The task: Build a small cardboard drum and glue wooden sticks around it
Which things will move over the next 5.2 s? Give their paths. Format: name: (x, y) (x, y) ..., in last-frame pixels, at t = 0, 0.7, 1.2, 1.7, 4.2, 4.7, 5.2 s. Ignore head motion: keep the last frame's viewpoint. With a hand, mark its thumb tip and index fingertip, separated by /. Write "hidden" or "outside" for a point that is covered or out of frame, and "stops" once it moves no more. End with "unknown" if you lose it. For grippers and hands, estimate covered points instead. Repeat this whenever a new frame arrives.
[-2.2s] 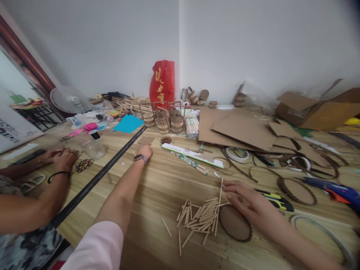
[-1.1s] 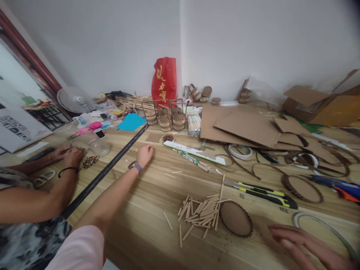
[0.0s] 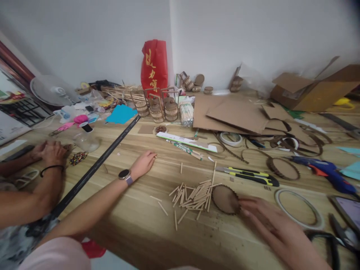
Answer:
pile of short wooden sticks: (193, 197) (199, 194) (201, 190) (200, 188) (200, 178) (209, 181) (208, 182)
long wooden stick: (212, 185) (212, 185) (212, 185) (212, 185) (231, 191) (236, 191) (236, 191)
round cardboard drum half: (226, 200) (248, 213) hidden hidden (252, 222) (259, 210) (255, 206)
left hand: (154, 158)/(158, 156) (199, 220)/(193, 178) (205, 207)/(198, 174) (208, 219)/(207, 187) (209, 191)/(202, 168) (217, 192)/(213, 174) (223, 200)/(220, 180)
right hand: (245, 216)/(237, 205) (248, 225)/(240, 197) (229, 200)/(229, 203) (226, 210)/(221, 212) (240, 207)/(230, 204) (256, 221)/(247, 193) (245, 192)/(238, 187)

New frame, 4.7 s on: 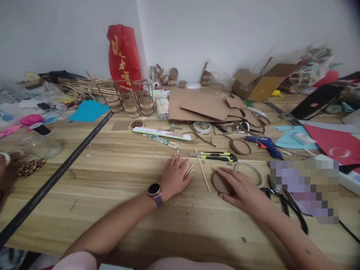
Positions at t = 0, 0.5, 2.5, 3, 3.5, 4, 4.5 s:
pile of short wooden sticks: (185, 167) (184, 168) (182, 170) (190, 168) (194, 179) (191, 171) (192, 166)
round cardboard drum half: (240, 146) (240, 146) (240, 146) (240, 146) (238, 145) (230, 176) (213, 196)
left hand: (191, 175)/(188, 160) (196, 180)/(193, 164) (189, 175)/(188, 168) (200, 187)/(197, 170) (203, 203)/(204, 183) (205, 184)/(201, 177) (196, 171)/(194, 168)
right hand: (221, 191)/(214, 171) (212, 170)/(208, 167) unknown

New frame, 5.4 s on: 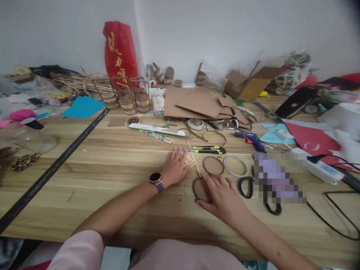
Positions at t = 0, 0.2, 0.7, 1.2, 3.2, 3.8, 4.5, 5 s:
round cardboard drum half: (201, 190) (197, 185) (199, 188) (199, 189) (191, 185) (188, 188) (188, 183) (205, 190)
blue hot glue gun: (250, 139) (250, 139) (250, 139) (250, 139) (327, 205) (232, 181) (217, 170) (224, 172)
left hand: (190, 166)/(186, 151) (187, 163)/(185, 152) (202, 212)/(198, 178) (199, 207)/(199, 179) (189, 197)/(193, 173) (185, 201)/(190, 172) (189, 195)/(191, 169) (203, 205)/(210, 175)
right hand: (200, 198)/(200, 175) (194, 196)/(194, 172) (253, 150)/(252, 151) (262, 173)/(285, 167) (298, 219)/(284, 217) (230, 189)/(225, 184) (209, 172)/(208, 170) (213, 176)/(210, 171)

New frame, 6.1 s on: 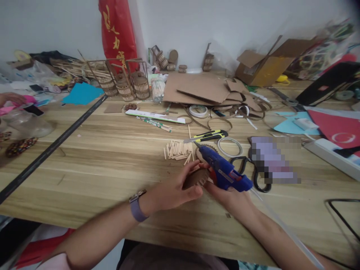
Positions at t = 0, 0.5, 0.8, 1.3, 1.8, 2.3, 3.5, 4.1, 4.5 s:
round cardboard drum half: (196, 180) (196, 190) (198, 194) (198, 186) (180, 163) (178, 163) (179, 167) stops
blue hot glue gun: (224, 170) (229, 165) (225, 166) (222, 166) (223, 161) (226, 164) (221, 171) stops
left hand: (203, 193)/(202, 161) (199, 230)/(209, 164) (198, 239)/(211, 171) (208, 210)/(204, 167) (190, 176)/(183, 151) (189, 174)/(182, 149) (187, 175)/(185, 151) (190, 177)/(187, 153) (191, 178)/(188, 153)
right hand: (202, 179)/(203, 164) (206, 175)/(205, 163) (206, 176)/(205, 167) (204, 170)/(206, 166) (207, 167)/(210, 175) (207, 168)/(213, 175) (205, 173)/(208, 177) stops

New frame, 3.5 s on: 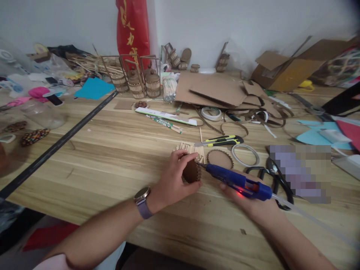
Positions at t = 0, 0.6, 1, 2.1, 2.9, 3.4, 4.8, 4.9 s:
left hand: (199, 181)/(199, 156) (203, 184)/(201, 158) (205, 186)/(202, 159) stops
right hand: (220, 182)/(223, 186) (221, 180)/(224, 185) (221, 181)/(223, 187) (222, 180)/(227, 190) (222, 181)/(230, 189) stops

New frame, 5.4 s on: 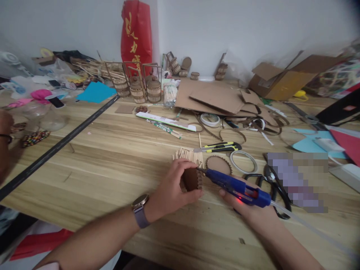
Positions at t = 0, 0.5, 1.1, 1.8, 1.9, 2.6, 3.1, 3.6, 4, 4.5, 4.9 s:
round cardboard drum half: (191, 179) (191, 179) (193, 181) (192, 181) (192, 181) (192, 181) (192, 181) (192, 181) (192, 181) (197, 183) (194, 169)
blue hot glue gun: (238, 188) (239, 188) (239, 178) (225, 188) (226, 189) (228, 190) (229, 190) (229, 190) (232, 191) (248, 178) (247, 189)
left hand: (203, 193)/(198, 167) (203, 193)/(196, 165) (198, 195)/(199, 172) (258, 220)/(255, 238) (257, 221)/(252, 239) (246, 221)/(248, 243) (260, 229)/(258, 251) (258, 226)/(250, 247) (270, 248)/(268, 264) (204, 194)/(199, 173) (201, 178)/(198, 153)
right hand: (220, 187)/(221, 192) (220, 187)/(223, 191) (222, 177)/(225, 178) (227, 187)/(219, 178) (229, 187)/(219, 178) (233, 189)/(223, 180) (233, 190)/(222, 177) (231, 190)/(221, 177) (230, 187)/(224, 181) (231, 174)/(230, 174) (228, 185)/(227, 189)

